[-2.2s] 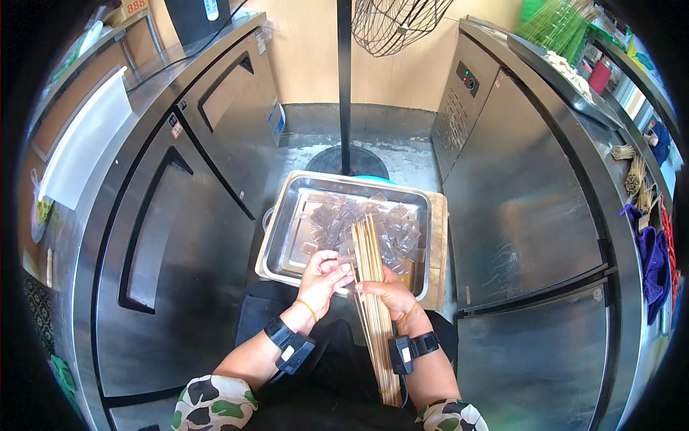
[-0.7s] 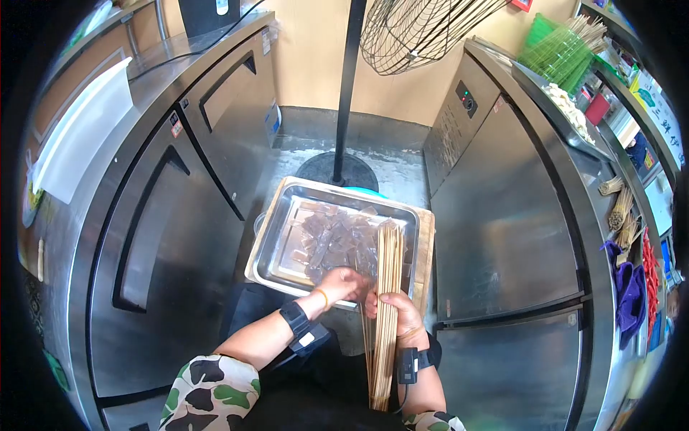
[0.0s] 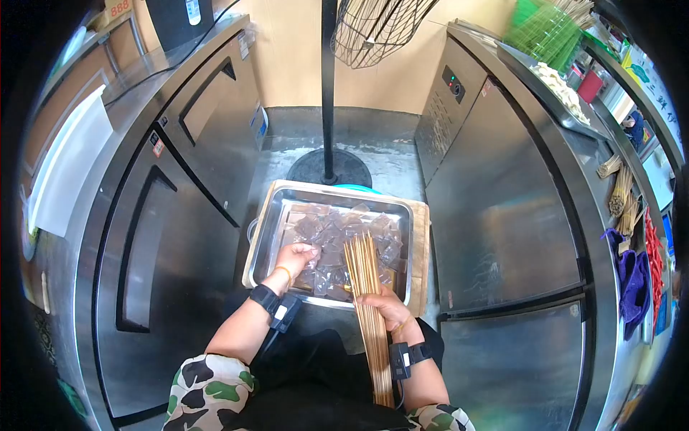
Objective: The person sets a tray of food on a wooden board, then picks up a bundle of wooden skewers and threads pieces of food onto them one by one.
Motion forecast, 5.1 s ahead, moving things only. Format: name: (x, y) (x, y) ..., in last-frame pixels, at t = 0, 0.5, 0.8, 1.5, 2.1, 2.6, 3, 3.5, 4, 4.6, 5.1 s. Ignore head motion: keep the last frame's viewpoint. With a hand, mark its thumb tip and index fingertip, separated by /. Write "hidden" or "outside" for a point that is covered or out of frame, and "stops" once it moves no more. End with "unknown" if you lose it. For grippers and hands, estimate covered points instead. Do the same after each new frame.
translucent brown food slice: (312, 255) (328, 244) (330, 242) (334, 251) (335, 256) (342, 267) (344, 271) (346, 276) (347, 268) hidden hidden
translucent brown food slice: hidden hidden hidden hidden hidden hidden hidden hidden (307, 208) (298, 224) (319, 266)
left hand: (317, 250)/(319, 252) (332, 243)/(333, 238) (335, 243)/(336, 236) (336, 247)/(337, 243) (330, 250)/(330, 241) (340, 264)/(344, 255) (346, 276)/(335, 266) (348, 298)/(351, 289) (298, 213)/(307, 200) (290, 223)/(296, 217) (316, 249)/(324, 247)

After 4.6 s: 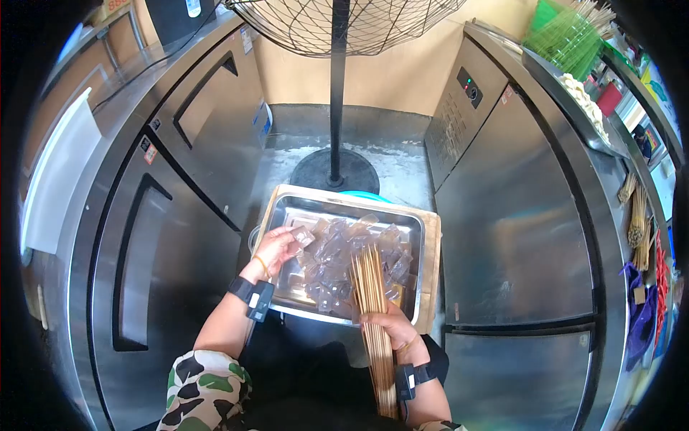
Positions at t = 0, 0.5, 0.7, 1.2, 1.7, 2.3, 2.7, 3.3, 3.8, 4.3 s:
bundle of wooden skewers: (376, 326) (377, 342) (375, 343) (374, 343) (372, 343) (372, 342) (372, 340) (377, 338) stops
translucent brown food slice: (303, 237) (325, 283) (333, 267) (337, 268) (334, 273) (336, 276) (338, 274) (349, 283) (359, 294) (354, 293)
left hand: (293, 235)/(300, 229) (322, 265)/(330, 263) (328, 258)/(335, 255) (336, 262)/(342, 261) (333, 260)/(335, 256) (331, 267)/(328, 265) (334, 266)/(338, 256) (349, 289)/(340, 277) (332, 292)/(333, 279) (304, 265)/(306, 257)
right hand: (364, 318)/(362, 302) (361, 329)/(360, 311) (359, 330)/(357, 313) (357, 329)/(355, 311) (354, 330)/(353, 314) (354, 330)/(352, 311) (355, 329)/(353, 309) (360, 322)/(360, 304) (368, 319)/(368, 304) (367, 320)/(364, 303)

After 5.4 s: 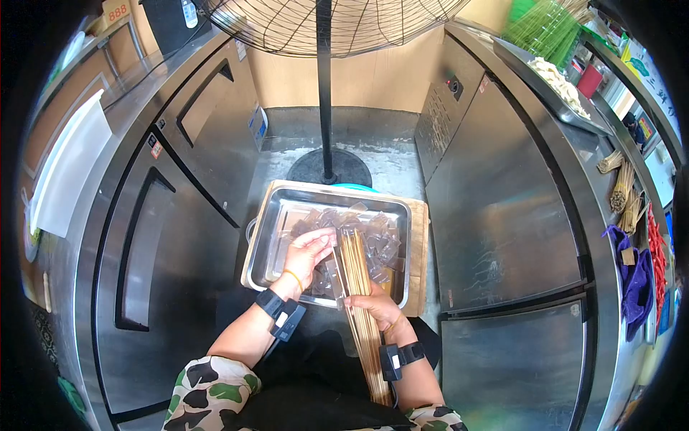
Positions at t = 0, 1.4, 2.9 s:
bundle of wooden skewers: (363, 314) (359, 308) (353, 286)
translucent brown food slice: (327, 238) hidden (332, 252)
left hand: (326, 238)/(331, 231) (335, 264)/(333, 267) (329, 266)/(321, 242)
right hand: (347, 300)/(346, 281) (342, 307)/(341, 285) (337, 258)/(341, 249)

